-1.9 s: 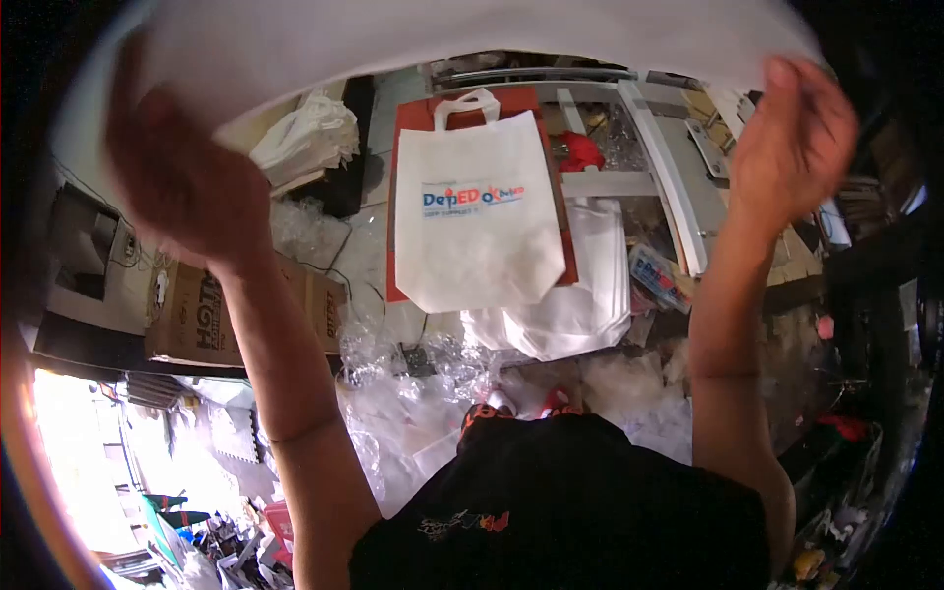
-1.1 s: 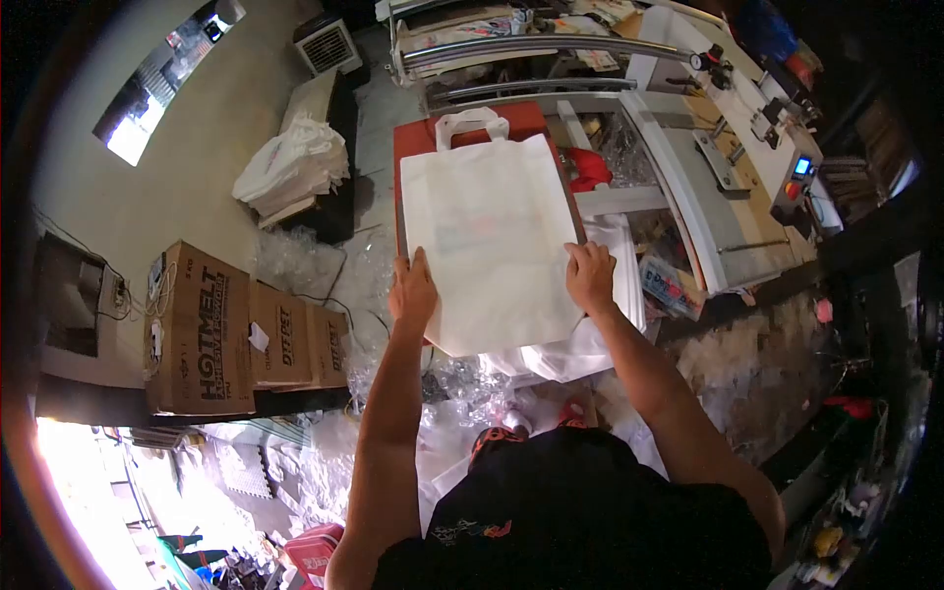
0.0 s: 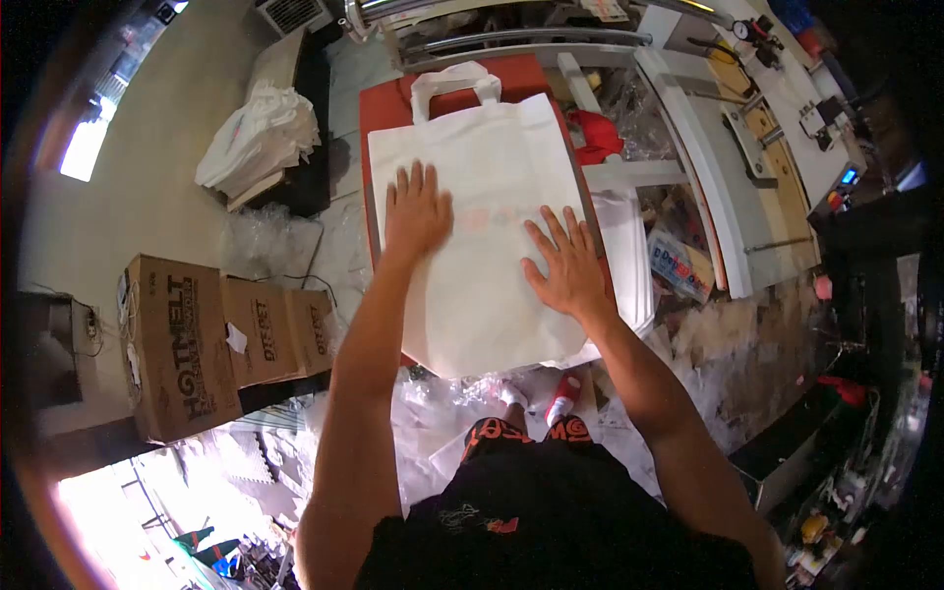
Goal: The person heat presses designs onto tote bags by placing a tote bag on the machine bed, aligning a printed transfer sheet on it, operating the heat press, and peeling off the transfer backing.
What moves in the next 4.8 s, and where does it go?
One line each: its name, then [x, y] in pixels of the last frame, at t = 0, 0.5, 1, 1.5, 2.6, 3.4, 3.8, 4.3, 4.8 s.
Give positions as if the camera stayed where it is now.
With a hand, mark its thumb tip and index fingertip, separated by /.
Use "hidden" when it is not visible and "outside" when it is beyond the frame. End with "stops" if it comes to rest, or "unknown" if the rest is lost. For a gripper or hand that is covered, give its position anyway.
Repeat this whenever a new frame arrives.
printed transfer sheet: hidden hidden hidden hidden [706, 313] [479, 221] [468, 226] [477, 222] [480, 224]
left hand: [443, 196]/[427, 167] [391, 334]/[383, 329] [403, 328]/[391, 325] [400, 426]/[399, 432] [612, 391]/[607, 375] [390, 297]/[379, 275] [429, 283]/[415, 260] stops
right hand: [530, 261]/[533, 223] [586, 262]/[598, 249] [594, 286]/[605, 276] [698, 322]/[698, 319] [697, 343]/[695, 339] [545, 191]/[545, 184] [544, 252]/[547, 225] stops

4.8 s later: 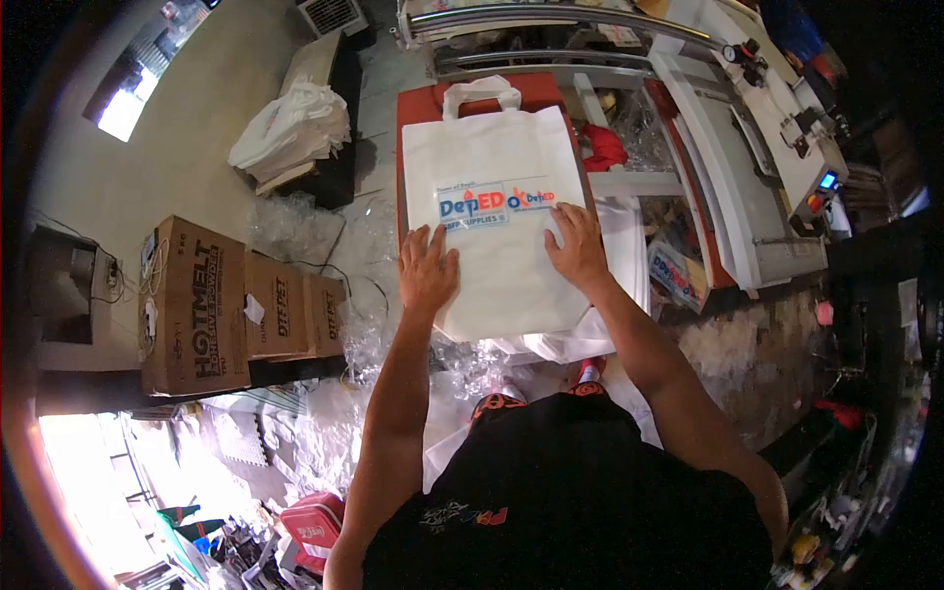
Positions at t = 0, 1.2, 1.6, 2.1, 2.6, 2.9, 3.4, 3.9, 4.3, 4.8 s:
white tote bag: [619, 263] [619, 263] [619, 263] [619, 263] [619, 263] [619, 263] [619, 263] [619, 263] [619, 263] [606, 285]
heat press head: [764, 150] [743, 158] [644, 168] [498, 162] [449, 168] stops
printed transfer sheet: [497, 204] [543, 217] [543, 217] hidden hidden hidden hidden hidden hidden hidden
printed transfer sheet: hidden hidden [746, 188] [746, 188] [746, 188] [746, 188] [751, 190] [753, 196] [600, 470] hidden
left hand: [453, 254]/[439, 229] [491, 426]/[484, 427] [536, 430]/[532, 430] [572, 477]/[570, 477] [591, 491]/[591, 491] [619, 439]/[615, 440] [662, 427]/[654, 432] [660, 438]/[653, 442] [632, 451]/[628, 453] [613, 512]/[617, 512]
right hand: [551, 234]/[557, 211] [769, 226]/[777, 227] [720, 240]/[720, 235] [584, 253]/[583, 245] [728, 264]/[724, 256] [786, 225]/[784, 220] [771, 185]/[772, 173] [771, 219]/[773, 217] [674, 353]/[673, 349] [620, 282]/[636, 282]

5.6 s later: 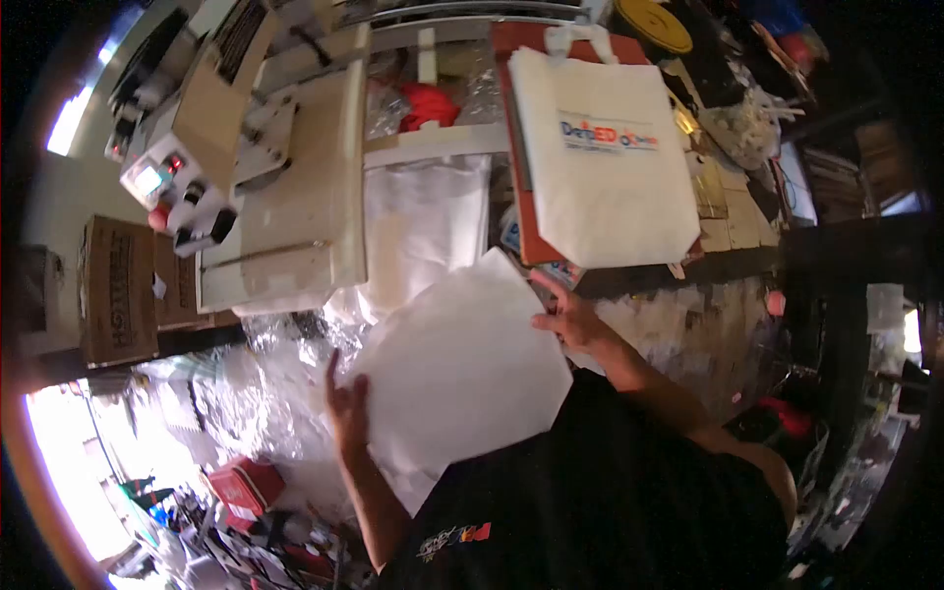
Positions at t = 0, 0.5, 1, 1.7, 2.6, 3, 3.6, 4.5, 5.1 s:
white tote bag: [457, 369] [713, 45] [607, 155] [608, 158] [603, 155] stops
left hand: [363, 377]/[340, 355] outside [568, 175]/[547, 147] [556, 213]/[527, 203] [550, 222]/[536, 205] [473, 333]/[460, 327] [402, 481]/[395, 479] [524, 224]/[516, 218] [588, 165]/[579, 139]

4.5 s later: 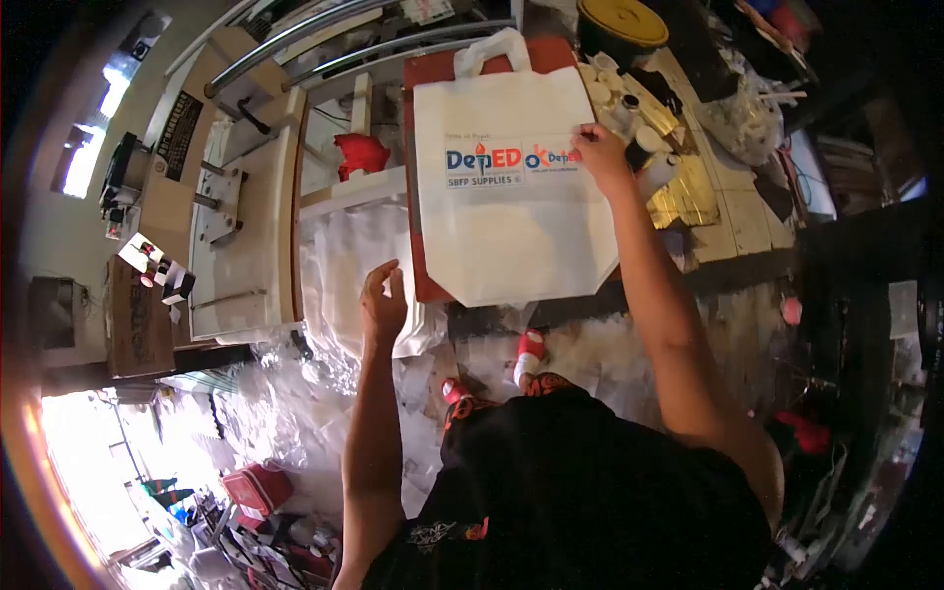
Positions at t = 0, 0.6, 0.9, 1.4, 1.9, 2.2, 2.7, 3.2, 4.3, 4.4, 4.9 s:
heat press head: [207, 209] [207, 209] [207, 209] [207, 209] [207, 209] [207, 209] [209, 207] [269, 180] [489, 144] [496, 140] [472, 120]
left hand: [396, 271]/[394, 264] [463, 201]/[449, 176] [462, 201]/[453, 180] [462, 202]/[452, 180] [456, 200]/[448, 178] [282, 254]/[280, 253] [192, 293]/[184, 285] [264, 265]/[257, 252] [425, 335]/[422, 301] [381, 348]/[375, 323] [239, 370]/[237, 362]
right hand: [573, 137]/[574, 136] [562, 191]/[570, 163] [562, 192]/[569, 164] [564, 190]/[573, 162] [565, 190]/[574, 161] [556, 189]/[570, 154] [564, 189]/[583, 151] [568, 191]/[581, 160] [516, 254]/[518, 214] [519, 239]/[527, 212] [337, 234]/[340, 221]

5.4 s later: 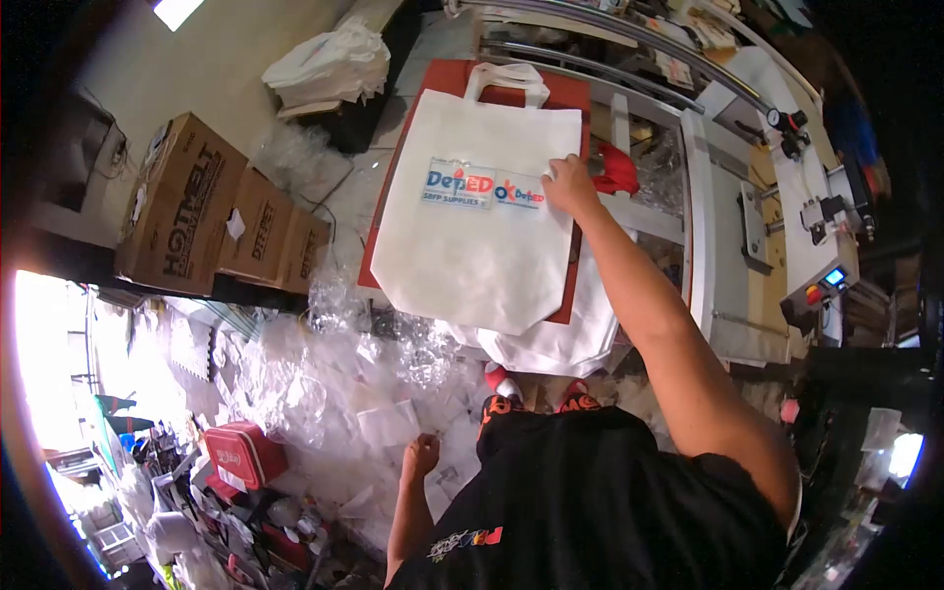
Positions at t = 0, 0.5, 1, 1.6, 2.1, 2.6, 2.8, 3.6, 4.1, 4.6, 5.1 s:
white tote bag: [575, 327] [575, 327] [575, 327] [575, 327] [575, 327] [575, 327] [581, 310] [571, 311] [557, 403] [522, 450] [496, 103]
printed transfer sheet: [485, 186] [475, 183] [475, 183] [458, 177] [293, 295] hidden hidden hidden hidden hidden hidden
left hand: [436, 440]/[434, 439] [434, 438]/[434, 439] [476, 339]/[463, 344] [472, 199]/[458, 191] [308, 324]/[291, 316] [377, 439]/[375, 427] [373, 436]/[369, 426] [418, 484]/[415, 481] [502, 410]/[490, 386] [421, 398]/[417, 368] [296, 100]/[297, 61]
right hand: [547, 177]/[553, 166] [470, 359]/[469, 355] [572, 359]/[579, 354] [636, 455]/[643, 455] [595, 438]/[598, 441] [604, 356]/[612, 346] [608, 338]/[619, 335] [612, 334]/[620, 328] [626, 426]/[620, 418] [648, 426]/[666, 391] [735, 164]/[752, 141]

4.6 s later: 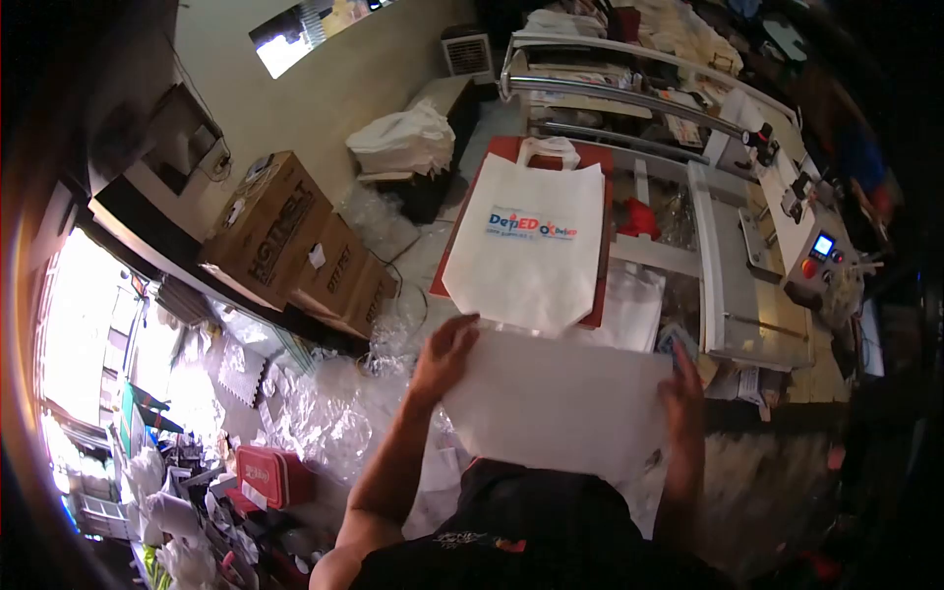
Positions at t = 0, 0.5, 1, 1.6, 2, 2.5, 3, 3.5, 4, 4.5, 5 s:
white tote bag: [558, 401] [532, 138] [530, 241] stops
printed transfer sheet: hidden hidden hidden hidden hidden hidden hidden [667, 364] [544, 278] [525, 219] [524, 217]
left hand: [478, 331]/[476, 316] [421, 127]/[421, 107] [459, 237]/[462, 223] [432, 255]/[428, 243] [440, 423]/[434, 422] [509, 443]/[504, 436] [549, 403]/[548, 397] [531, 409]/[531, 400] [513, 261]/[513, 254] [487, 208]/[481, 199] [487, 233]/[487, 220]
right hand: [666, 373]/[678, 344] [655, 136]/[662, 120] [587, 255]/[589, 242] [618, 283]/[627, 270] [678, 376]/[684, 375] [687, 364]/[691, 363] [697, 373]/[700, 372] [673, 374]/[675, 369] [582, 263]/[587, 242] [560, 242]/[572, 219] [564, 245]/[574, 229]

